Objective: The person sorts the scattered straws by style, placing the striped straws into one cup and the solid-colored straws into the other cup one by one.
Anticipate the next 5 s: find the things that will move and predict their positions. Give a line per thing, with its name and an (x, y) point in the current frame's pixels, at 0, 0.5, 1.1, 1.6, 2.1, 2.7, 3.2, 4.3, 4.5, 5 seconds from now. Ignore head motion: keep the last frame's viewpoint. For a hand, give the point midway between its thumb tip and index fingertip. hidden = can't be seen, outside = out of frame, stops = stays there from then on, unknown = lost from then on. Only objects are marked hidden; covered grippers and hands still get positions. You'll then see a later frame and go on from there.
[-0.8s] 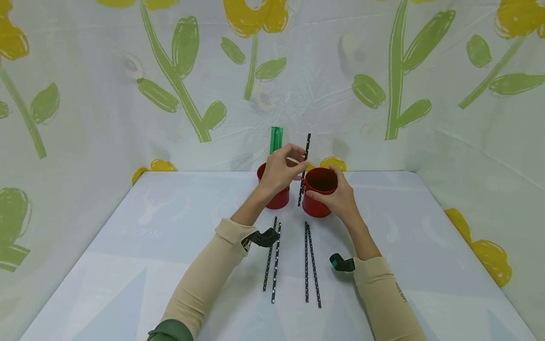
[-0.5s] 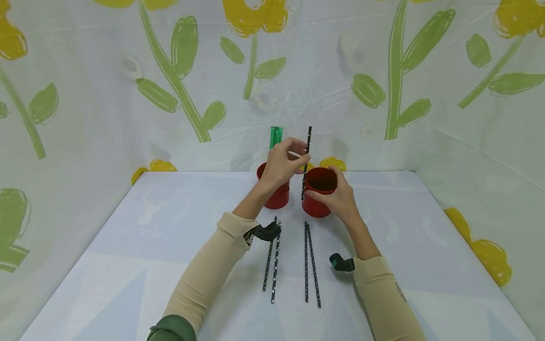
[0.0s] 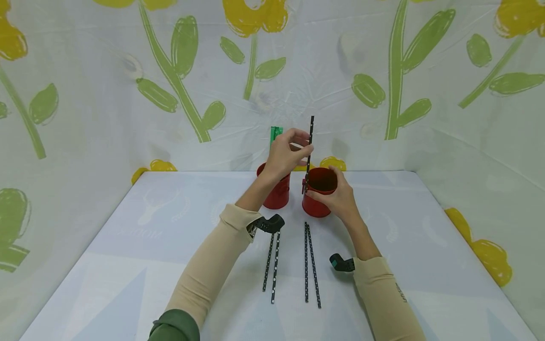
black patterned straw: (309, 153) (313, 147) (317, 155) (319, 160) (320, 161) (320, 162) (327, 167) stops
left hand: (310, 142) (314, 135) (318, 144) (319, 152) (319, 156) (320, 158) (318, 158) (312, 166) (310, 170) (302, 180)

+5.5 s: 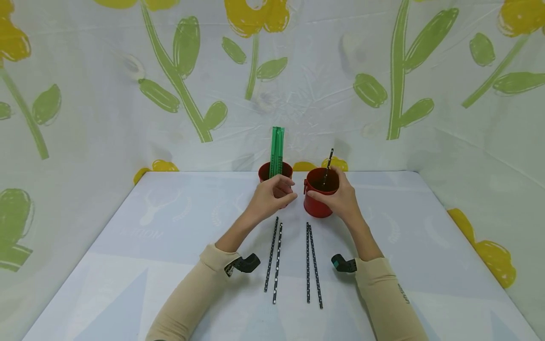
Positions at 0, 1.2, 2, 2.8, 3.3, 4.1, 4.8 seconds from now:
left hand: (293, 191) (278, 216) (277, 226) (276, 229) stops

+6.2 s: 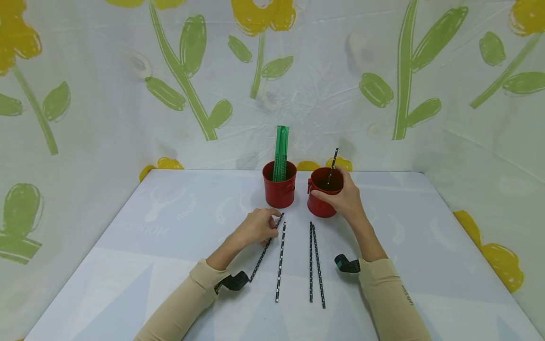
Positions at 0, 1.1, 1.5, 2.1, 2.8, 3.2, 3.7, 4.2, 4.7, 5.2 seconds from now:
black patterned straw: (267, 247) (273, 233) (276, 228) (281, 221) (288, 208) (296, 202) (305, 195) (312, 182) (318, 171) (323, 158)
left hand: (278, 226) (282, 210) (284, 205) (286, 199) (293, 188) (299, 183) (307, 178) (313, 167) (317, 155) (321, 143)

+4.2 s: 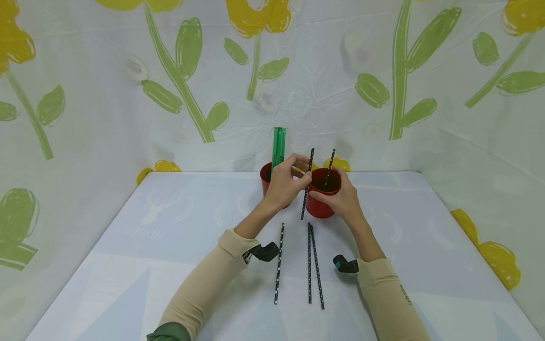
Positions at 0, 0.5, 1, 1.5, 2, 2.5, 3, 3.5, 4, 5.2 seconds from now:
black patterned straw: (307, 184) (314, 172) (318, 160) (320, 152) (322, 157) (322, 161) (330, 167) stops
left hand: (309, 168) (313, 156) (317, 145) (320, 137) (321, 142) (320, 149) (319, 152) (312, 158) (307, 169) (303, 191)

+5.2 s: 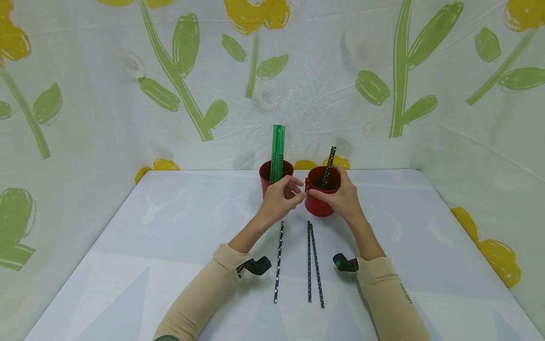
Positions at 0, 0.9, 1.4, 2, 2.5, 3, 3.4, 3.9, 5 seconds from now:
black straw with white markings: (278, 262) (278, 262) (278, 262) (277, 262) (275, 262) (269, 260) (268, 259) (267, 258) (270, 254)
left hand: (302, 190) (292, 215) (286, 227) (283, 232) (281, 235) (280, 234) (280, 234) (280, 234) (281, 228)

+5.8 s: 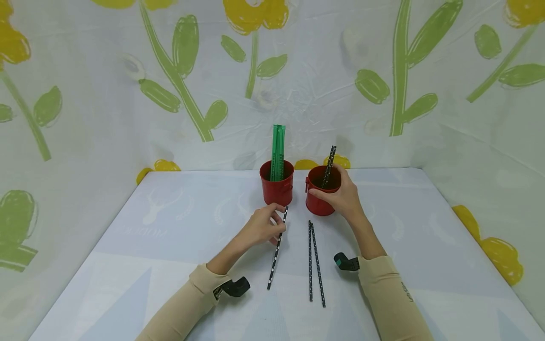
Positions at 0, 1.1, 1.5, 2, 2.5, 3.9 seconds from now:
black straw with white markings: (278, 247) (287, 224) (292, 217) (295, 211) (301, 195) (317, 149)
left hand: (284, 221) (292, 202) (296, 195) (299, 190) (303, 176) (318, 131)

